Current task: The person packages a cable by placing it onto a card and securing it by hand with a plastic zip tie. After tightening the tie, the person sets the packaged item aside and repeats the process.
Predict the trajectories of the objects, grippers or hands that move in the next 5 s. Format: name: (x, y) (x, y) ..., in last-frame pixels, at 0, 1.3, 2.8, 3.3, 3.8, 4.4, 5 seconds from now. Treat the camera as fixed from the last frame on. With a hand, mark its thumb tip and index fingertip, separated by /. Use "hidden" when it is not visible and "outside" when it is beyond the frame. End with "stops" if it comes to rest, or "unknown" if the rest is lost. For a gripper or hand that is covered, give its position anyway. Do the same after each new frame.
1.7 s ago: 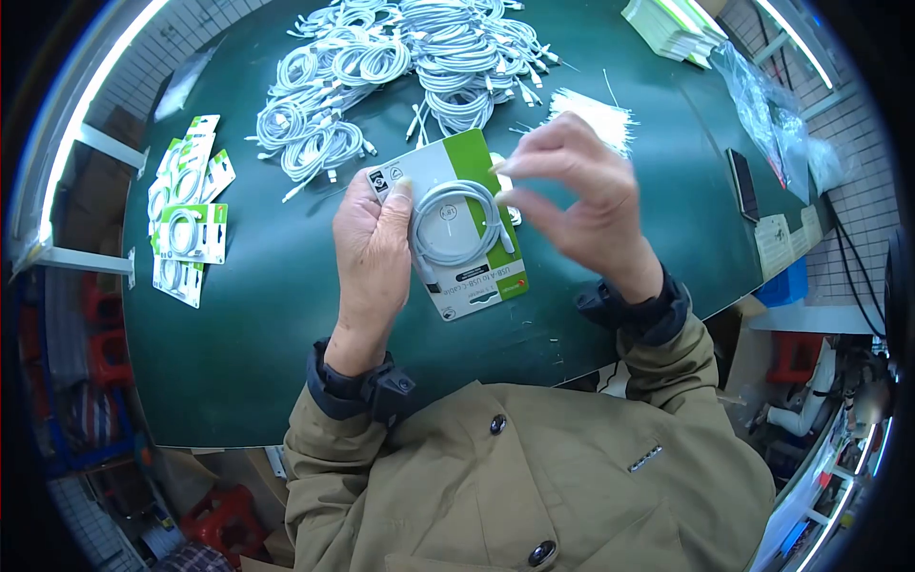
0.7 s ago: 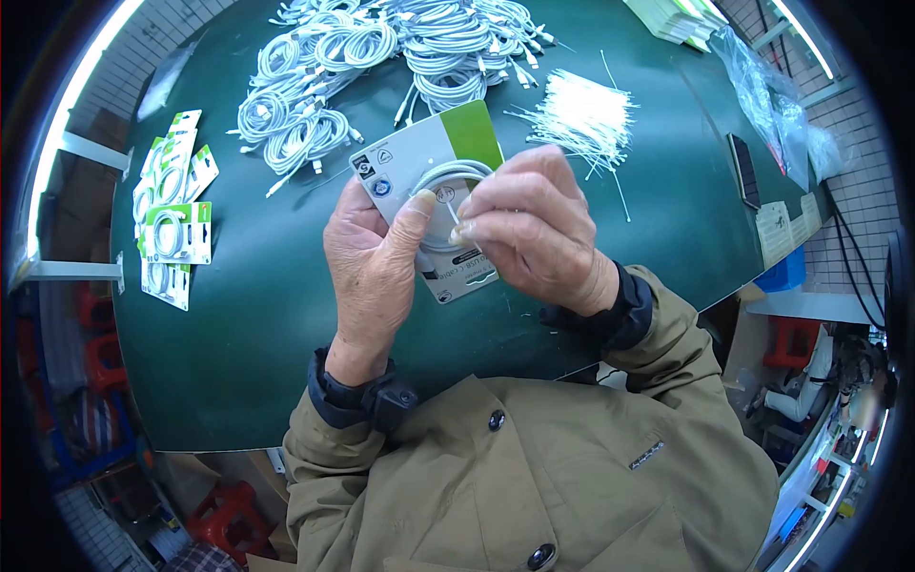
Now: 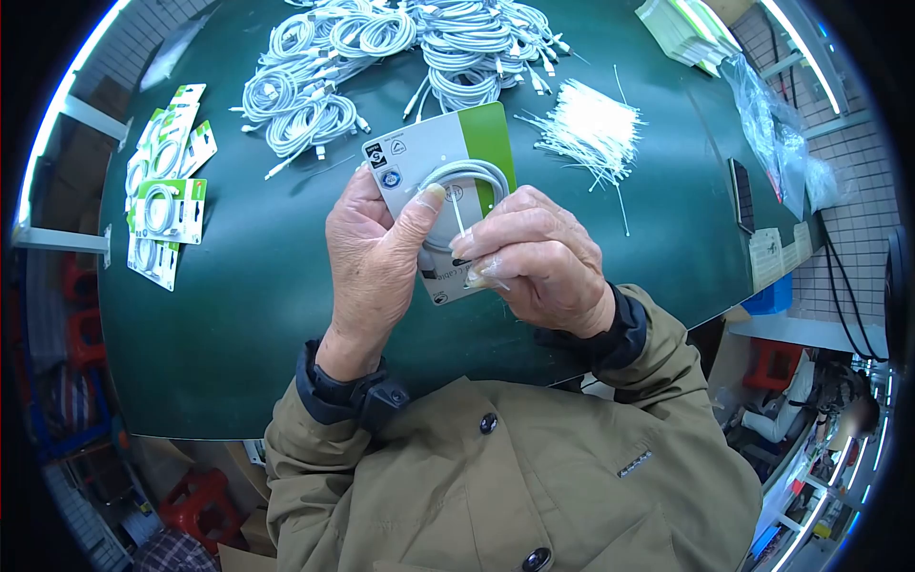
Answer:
green and white card with coiled cable: (450, 204) (472, 232) (473, 229) (469, 233) (499, 246) (505, 252) (466, 245)
white zip tie: (457, 214) (491, 162) (482, 215) (483, 216) (505, 242) (499, 241) hidden
left hand: (434, 188)/(423, 155) (466, 210)/(457, 170) (467, 216)/(455, 171) (466, 216)/(454, 173) (490, 239)/(477, 186) (500, 247)/(482, 193) (450, 197)/(437, 178)
right hand: (464, 268)/(489, 267) (491, 183)/(483, 163) (484, 208)/(483, 197) (492, 208)/(489, 196) (510, 198)/(497, 205) (500, 176)/(505, 180) (534, 146)/(543, 133)

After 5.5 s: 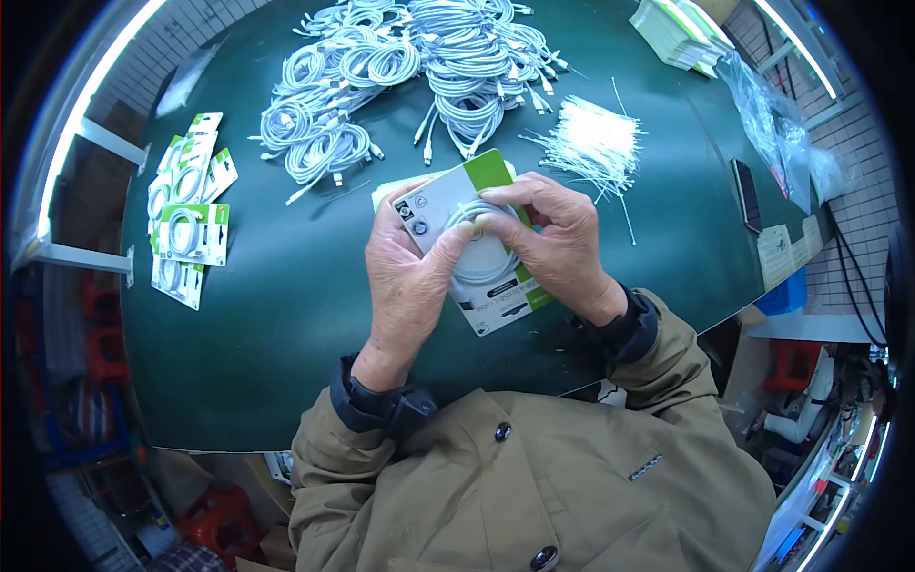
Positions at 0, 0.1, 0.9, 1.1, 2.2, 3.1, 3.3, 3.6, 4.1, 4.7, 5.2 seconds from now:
green and white card with coiled cable: (475, 243) (475, 247) (377, 221) (194, 171) (206, 230) stops
coiled white USB cable: (323, 152) (323, 152) (323, 152) (323, 152) (348, 157) (494, 165) (477, 180) (450, 217) (444, 256) (452, 264) (454, 283)
left hand: (466, 222)/(438, 186) (469, 223)/(437, 183) (340, 236)/(327, 233) (181, 214)/(189, 214) (332, 159)/(335, 137) (428, 239)/(367, 186) (424, 218)/(438, 186) (380, 196)/(418, 170) (450, 233)/(450, 208) (449, 231)/(452, 235) (471, 269)/(472, 256)
right hand: (482, 225)/(484, 199) (485, 223)/(486, 199) (490, 230)/(487, 187) (489, 230)/(482, 211) (470, 259)/(465, 252) (559, 159)/(530, 163) (544, 175)/(512, 179) (500, 204)/(476, 223) (470, 244)/(472, 273) (477, 247)/(464, 262) (482, 277)/(493, 301)

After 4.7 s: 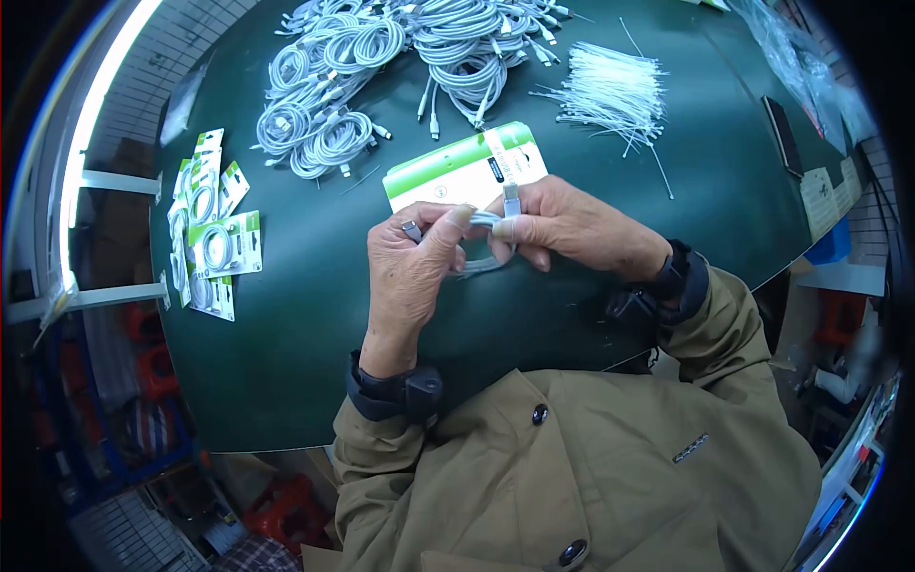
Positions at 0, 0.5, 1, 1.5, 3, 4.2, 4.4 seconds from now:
coiled white USB cable: (473, 243) (479, 262) (469, 251) (487, 185) (483, 204) (509, 205) (505, 202)
left hand: (459, 211)/(466, 213) (490, 248)/(492, 232) (468, 242)/(445, 193) (551, 246)/(513, 157) (487, 250)/(515, 233) (503, 262)/(523, 246) (498, 260)/(513, 246)
right hand: (492, 225)/(482, 241) (502, 256)/(521, 278) (489, 248)/(508, 269) (523, 173)/(514, 214) (504, 234)/(488, 205) (547, 246)/(532, 213) (541, 246)/(530, 214)

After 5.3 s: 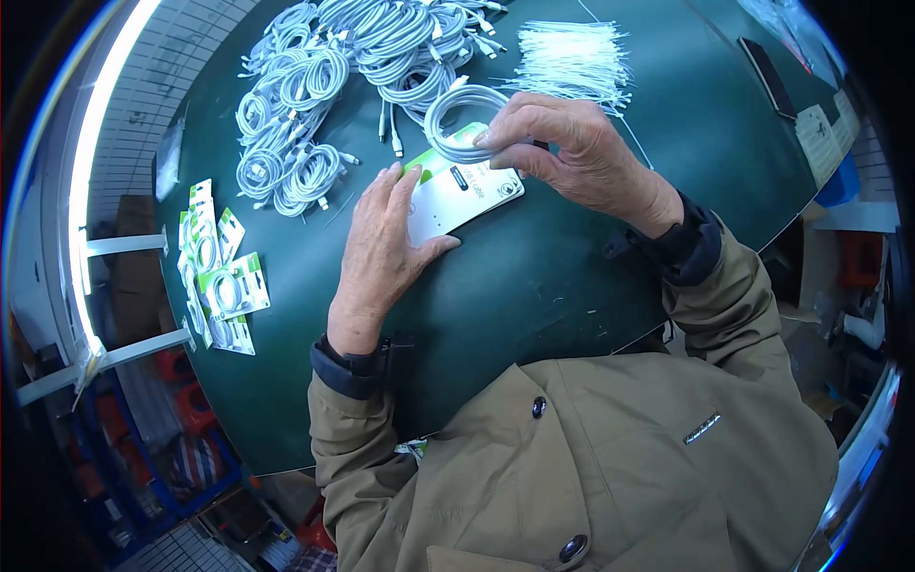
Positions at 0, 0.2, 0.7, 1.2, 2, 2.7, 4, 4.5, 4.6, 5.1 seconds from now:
coiled white USB cable: (469, 123) (469, 125) (460, 122) (432, 213) (429, 295) (426, 220) (431, 234) (432, 231) (429, 229) (400, 229)
green and white packaging card: (452, 186) (452, 189) (443, 240) (448, 276) (450, 316) (425, 239) (444, 250) (441, 235) (444, 236) (424, 232)
left hand: (451, 243)/(415, 169) (442, 236)/(411, 172) (418, 270)/(413, 247) (446, 287)/(436, 278) (428, 341)/(446, 314) (427, 272)/(441, 231) (426, 240)/(427, 221) (429, 244)/(421, 224) (423, 239)/(418, 217) (393, 237)/(388, 225)
right hand: (497, 165)/(484, 144) (497, 166)/(481, 144) (507, 174)/(495, 147) (458, 252)/(442, 241) (473, 323)/(457, 327) (468, 258)/(453, 250) (462, 276)/(449, 263) (461, 278)/(452, 261) (462, 281)/(452, 262) (541, 108)/(541, 94)

